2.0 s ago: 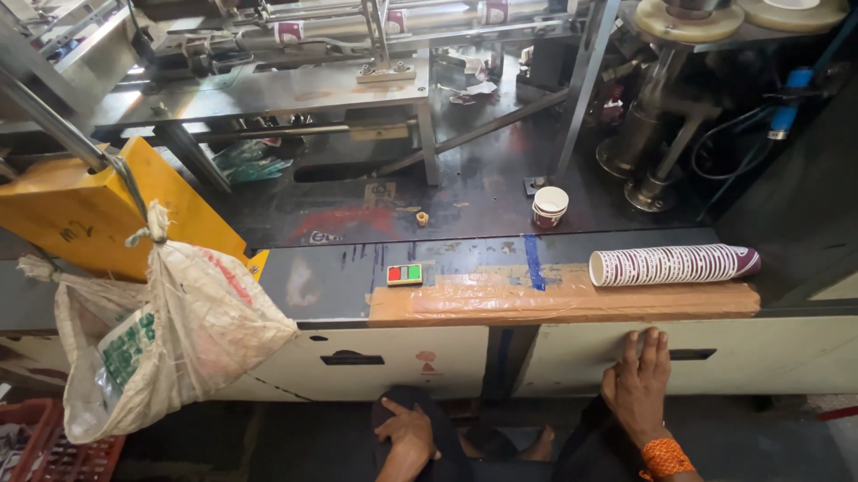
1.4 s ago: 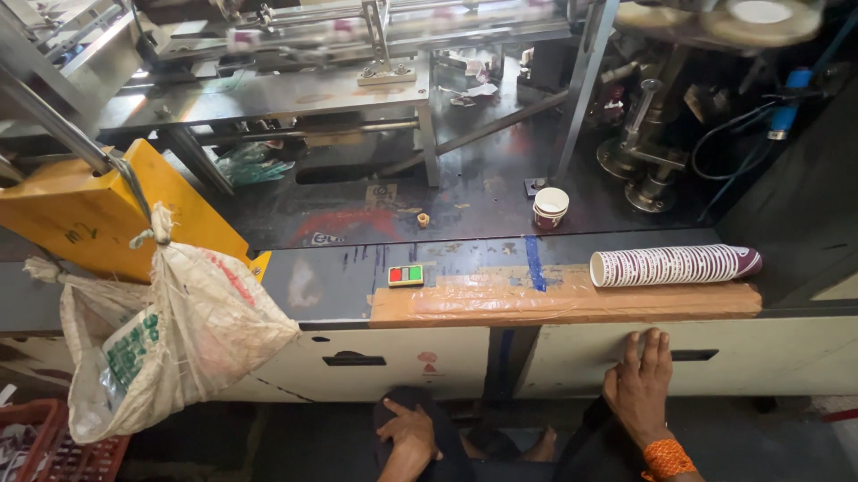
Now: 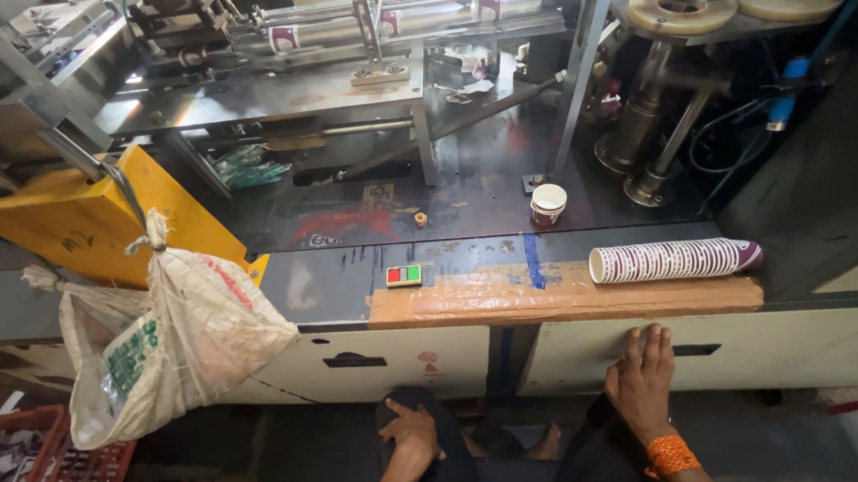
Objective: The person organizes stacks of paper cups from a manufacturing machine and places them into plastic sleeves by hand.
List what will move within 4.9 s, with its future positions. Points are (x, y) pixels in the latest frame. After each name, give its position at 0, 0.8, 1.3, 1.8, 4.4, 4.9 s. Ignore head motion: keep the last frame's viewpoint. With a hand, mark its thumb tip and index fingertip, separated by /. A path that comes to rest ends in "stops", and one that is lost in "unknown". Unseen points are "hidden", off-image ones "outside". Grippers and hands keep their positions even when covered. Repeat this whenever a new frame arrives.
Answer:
stack of purple and white paper cups: hidden hidden hidden hidden outside (484, 268)
left hand: (442, 459)/(417, 403) (444, 459)/(417, 403) (443, 459)/(418, 403) (443, 459)/(417, 403) (508, 423)/(506, 392) (460, 242)/(424, 204)
right hand: (621, 362)/(637, 329) (622, 363)/(638, 331) (620, 364)/(637, 331) (620, 362)/(637, 330) outside (540, 316)/(531, 263)

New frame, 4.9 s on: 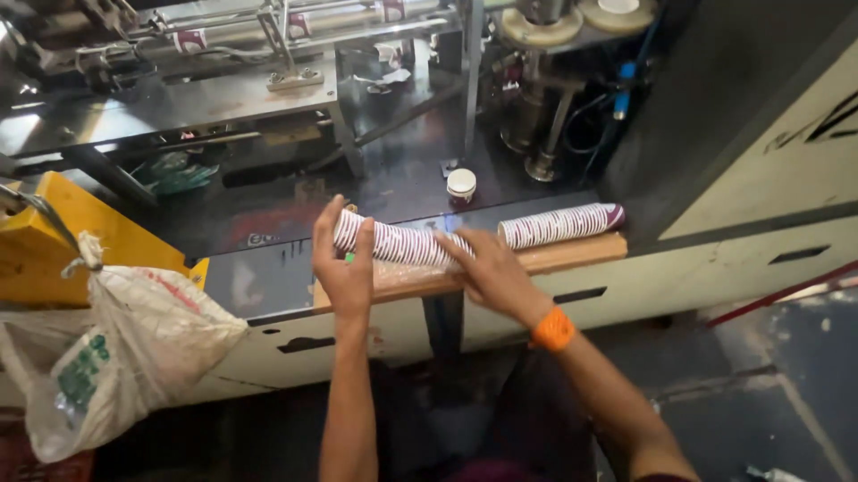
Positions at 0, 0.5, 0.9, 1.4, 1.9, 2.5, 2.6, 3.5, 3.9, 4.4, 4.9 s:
stack of purple and white paper cups: (560, 224) (563, 211) (554, 206) (545, 207) (525, 212) (521, 216) (520, 216) (509, 222) (527, 207) stops
stack of purple and white paper cups: (399, 242) (454, 230) (446, 223) (442, 225) (405, 229) (406, 195) (389, 187) (392, 197) stops
clear plastic sleeve with green print: hidden hidden hidden hidden hidden hidden hidden hidden (84, 340) (76, 343) (105, 321)
left hand: (372, 223)/(334, 191) (416, 255)/(412, 216) (442, 246)/(436, 208) (449, 246)/(442, 208) (428, 246)/(419, 214) (417, 215)/(395, 183) (402, 201)/(377, 174) (178, 318)/(167, 302) (106, 335)/(108, 352) (18, 359)/(8, 352) (151, 343)/(101, 341)
right hand: (456, 278)/(441, 233) (516, 246)/(492, 202) (555, 228)/(545, 192) (517, 237)/(499, 203) (457, 245)/(447, 213) (460, 247)/(444, 214) (458, 250)/(439, 214) (551, 236)/(543, 214) (462, 272)/(453, 261) (333, 321)/(315, 314) (139, 360)/(123, 352)

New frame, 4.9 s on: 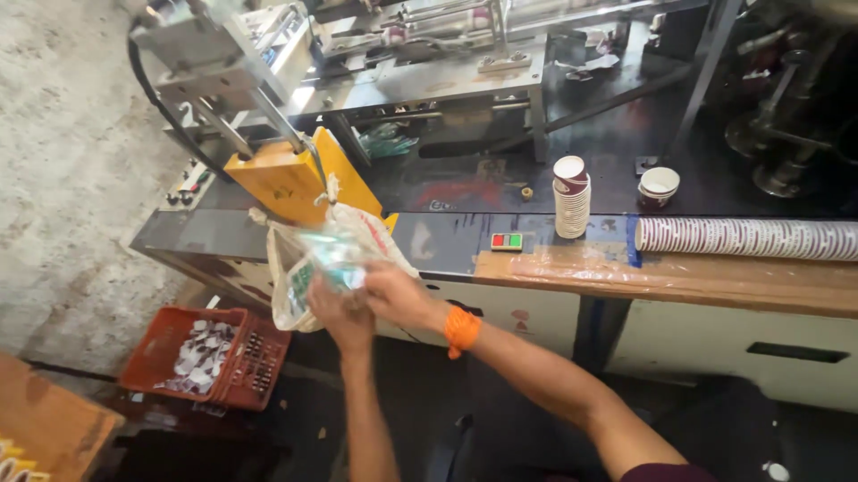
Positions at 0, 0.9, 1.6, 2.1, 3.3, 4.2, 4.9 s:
stack of purple and white paper cups: (753, 238) (753, 238) (753, 238) (753, 238) (753, 238) (676, 269) (687, 276)
clear plastic sleeve with green print: (335, 258) (577, 375) (617, 387) (613, 398) (681, 330) (648, 295) (606, 330)
left hand: (357, 283)/(329, 272) (583, 313)/(582, 294) (582, 329)/(578, 354) (586, 346)/(592, 341) (585, 338)/(602, 308) (594, 262)/(624, 252) (585, 342)/(590, 307)
right hand: (351, 293)/(343, 284) (594, 346)/(591, 314) (620, 353)/(621, 357) (606, 350)/(609, 342) (627, 341)/(608, 316) (723, 333)/(740, 267) (625, 344)/(652, 296)

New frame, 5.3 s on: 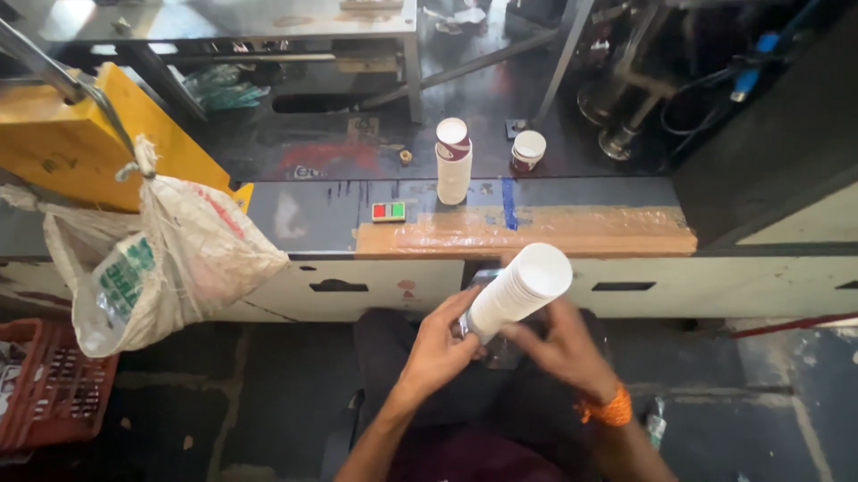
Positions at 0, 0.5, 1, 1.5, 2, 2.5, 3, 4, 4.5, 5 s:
stack of purple and white paper cups: (512, 295) (481, 319) (500, 324) (494, 345) (502, 359) (519, 382) (530, 358) (541, 366) (575, 365) hidden
stack of purple and white paper cups: (453, 162) (453, 162) (453, 162) (453, 162) (453, 162) (453, 162) (453, 162) (453, 162) (453, 162) (491, 164)
clear plastic sleeve with green print: (480, 324) (485, 328) (505, 301) (501, 335) (510, 349) (519, 369) (530, 352) (537, 349) (574, 355) hidden
left hand: (472, 334)/(478, 287) (470, 336)/(483, 287) (521, 343)/(486, 256) (500, 327)/(500, 292) (505, 310)/(513, 316) (510, 332)/(501, 324) (489, 280)/(496, 283) (517, 315)/(525, 289) (520, 263)/(513, 242) (490, 194)/(475, 160)
right hand: (502, 329)/(510, 271) (494, 348)/(471, 316) (500, 298)/(500, 285) (497, 341)/(494, 290) (536, 324)/(540, 310) (507, 287)/(504, 277) (501, 309)/(494, 289) (535, 305)/(540, 291) (627, 298)/(624, 298) (846, 358)/outside

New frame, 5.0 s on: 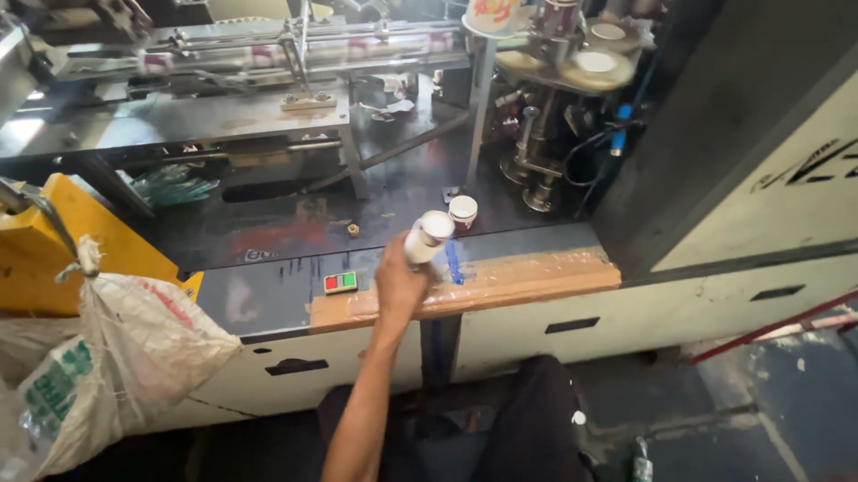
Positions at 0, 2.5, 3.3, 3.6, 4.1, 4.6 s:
stack of purple and white paper cups: (426, 238) (552, 246) (525, 248) stops
left hand: (429, 264)/(412, 236) (368, 389)/(364, 393) (453, 262)/(449, 253) (455, 259)/(452, 251) (446, 263)/(447, 261) (418, 256)/(420, 264)

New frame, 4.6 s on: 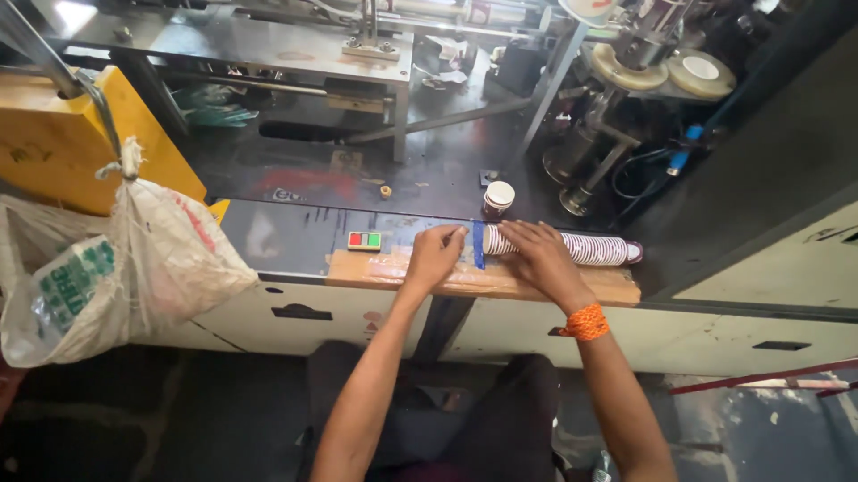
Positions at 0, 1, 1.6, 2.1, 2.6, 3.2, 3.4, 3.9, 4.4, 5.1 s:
stack of purple and white paper cups: (560, 246) (559, 245) (529, 233) (565, 247) stops
clear plastic sleeve with green print: hidden hidden (21, 327) (103, 286) (61, 281) (346, 352) (378, 348) (459, 394) (466, 411) (412, 412)
left hand: (463, 230)/(462, 238) (465, 242)/(465, 239) (17, 336)/(5, 334) (107, 310)/(90, 314) (16, 345)/outside (330, 359)/(338, 338) (375, 328)/(384, 315) (443, 364)/(444, 332) (431, 375)/(439, 395) (412, 316)/(419, 318)
right hand: (508, 261)/(500, 226) (509, 266)/(492, 229) (585, 250)/(589, 233) (541, 296)/(549, 284) (490, 302)/(490, 291) (345, 326)/(340, 301) (404, 352)/(394, 326) (454, 347)/(453, 328) (476, 367)/(472, 372) (436, 412)/(440, 406)

